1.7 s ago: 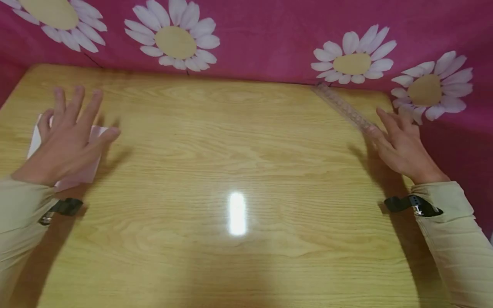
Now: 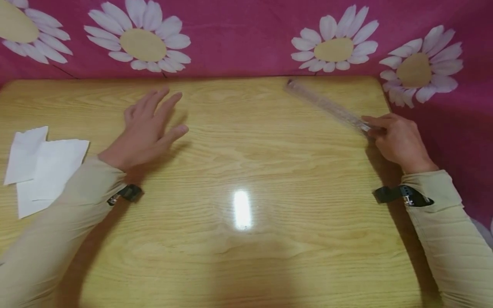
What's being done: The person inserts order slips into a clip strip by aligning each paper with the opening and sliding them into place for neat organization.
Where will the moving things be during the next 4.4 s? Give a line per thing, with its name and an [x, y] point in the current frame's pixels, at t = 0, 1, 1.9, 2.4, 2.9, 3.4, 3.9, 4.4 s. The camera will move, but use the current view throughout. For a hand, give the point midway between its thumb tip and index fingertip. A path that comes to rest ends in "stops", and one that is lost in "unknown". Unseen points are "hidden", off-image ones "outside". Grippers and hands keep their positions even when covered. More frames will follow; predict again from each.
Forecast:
clear plastic clip strip: [333, 108] [299, 116] [271, 123] [259, 127] [248, 126] [245, 126] [234, 126] [225, 124]
left hand: [190, 112] [226, 118] [241, 116] [233, 122] [218, 127] [203, 128] [188, 127] [179, 125]
right hand: [366, 125] [342, 127] [315, 127] [300, 128] [292, 126] [298, 125] [286, 123] [279, 122]

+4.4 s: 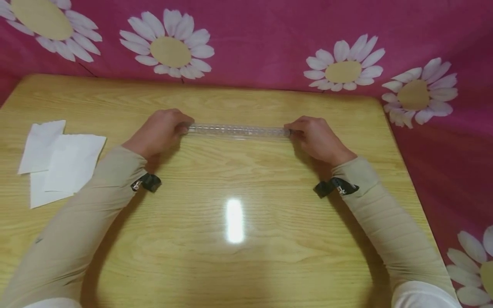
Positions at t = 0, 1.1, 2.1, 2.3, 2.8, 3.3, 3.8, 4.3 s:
left hand: [195, 128] [144, 110] [93, 109] [85, 115] [84, 137] [83, 146] [75, 147] [74, 146]
right hand: [289, 132] [273, 132] stops

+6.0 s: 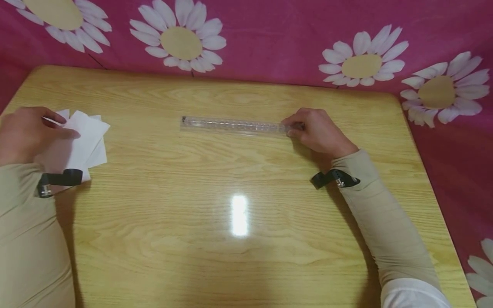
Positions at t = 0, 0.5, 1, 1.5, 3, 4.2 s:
white paper slip: [79, 140] [76, 132] [71, 122] [84, 116] [113, 120] [130, 125]
left hand: [78, 129] [77, 120] [67, 110] [84, 106] [113, 112] [131, 118]

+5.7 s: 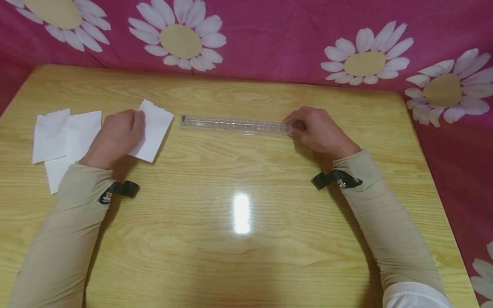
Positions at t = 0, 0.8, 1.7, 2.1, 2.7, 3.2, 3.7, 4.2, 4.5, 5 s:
white paper slip: [149, 130] [156, 134] [162, 136] [163, 137] [166, 140] [167, 141] [170, 141] [174, 143] [177, 143] [180, 143]
left hand: [149, 121] [157, 124] [163, 126] [165, 127] [163, 133] [166, 134] [169, 135] [173, 136] [176, 137] [179, 138]

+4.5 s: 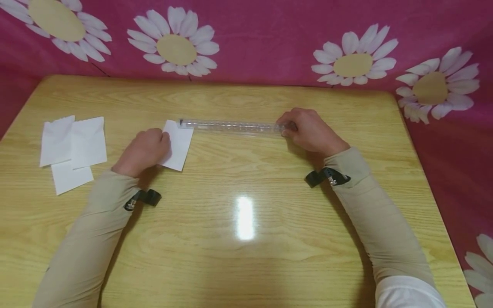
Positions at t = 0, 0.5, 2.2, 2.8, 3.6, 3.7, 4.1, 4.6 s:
white paper slip: [175, 145] [178, 145] [187, 147] [191, 148] [196, 148] stops
left hand: [174, 140] [177, 140] [186, 143] [189, 142] [193, 143] stops

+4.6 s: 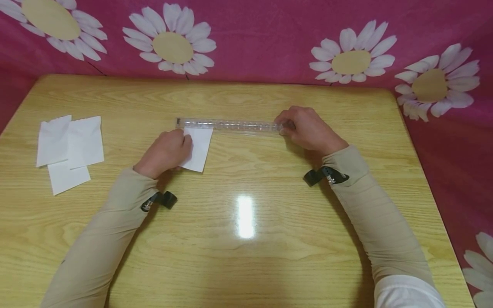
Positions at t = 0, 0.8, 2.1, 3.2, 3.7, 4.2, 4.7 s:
white paper slip: [196, 147] [199, 148] [201, 148] [204, 148] [205, 148] stops
left hand: [193, 142] [196, 142] [198, 142] [201, 144] stops

